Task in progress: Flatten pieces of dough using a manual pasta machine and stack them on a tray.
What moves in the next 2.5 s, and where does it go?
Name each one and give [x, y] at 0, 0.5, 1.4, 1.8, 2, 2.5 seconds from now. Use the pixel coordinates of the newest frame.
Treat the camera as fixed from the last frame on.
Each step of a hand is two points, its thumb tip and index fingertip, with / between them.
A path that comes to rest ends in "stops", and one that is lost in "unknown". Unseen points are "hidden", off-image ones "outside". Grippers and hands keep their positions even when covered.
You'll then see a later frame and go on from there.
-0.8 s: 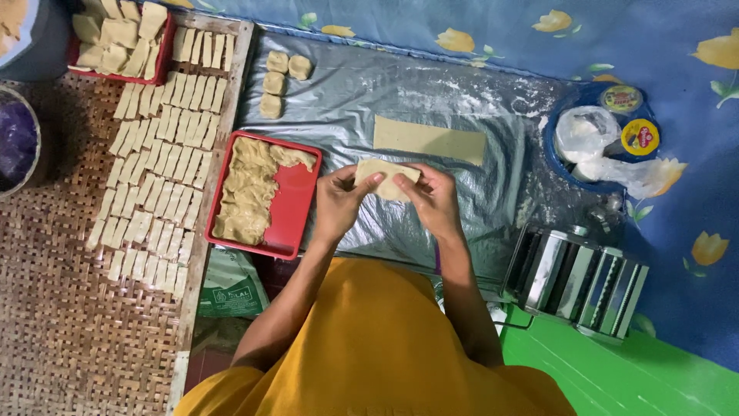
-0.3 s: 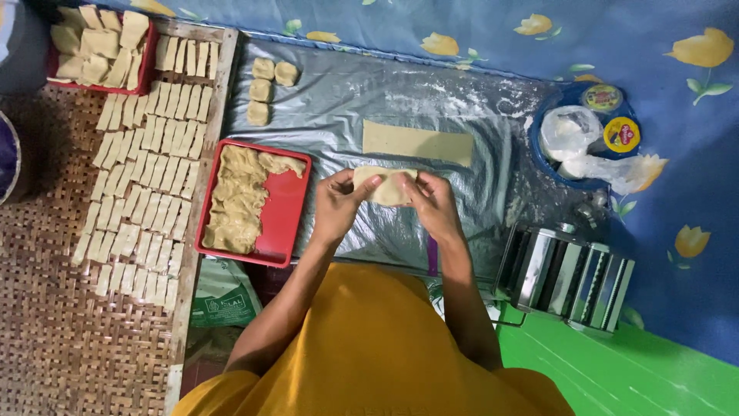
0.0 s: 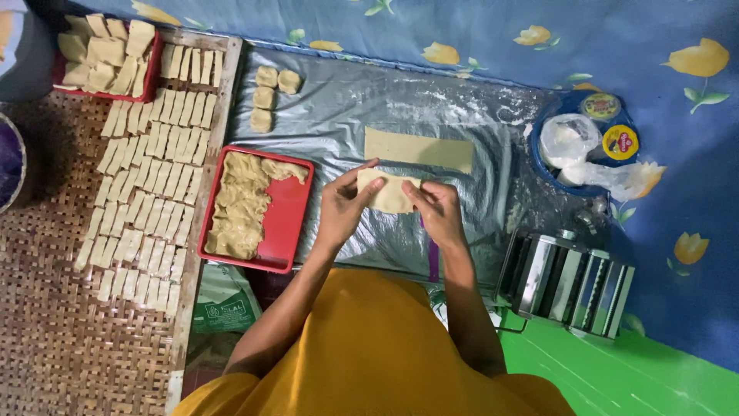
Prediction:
flattened dough piece: [389, 192] [388, 194] [394, 197] [392, 218] [392, 234] [387, 309]
left hand: [387, 180]/[382, 164] [387, 182]/[380, 179] [386, 180]/[394, 171] [385, 200]/[391, 194] [384, 220]/[388, 215] [383, 293]/[387, 291]
right hand: [408, 188]/[410, 200] [399, 185]/[397, 175] [394, 188]/[393, 175] [383, 215]/[385, 191] [389, 232]/[395, 218] [390, 297]/[391, 293]

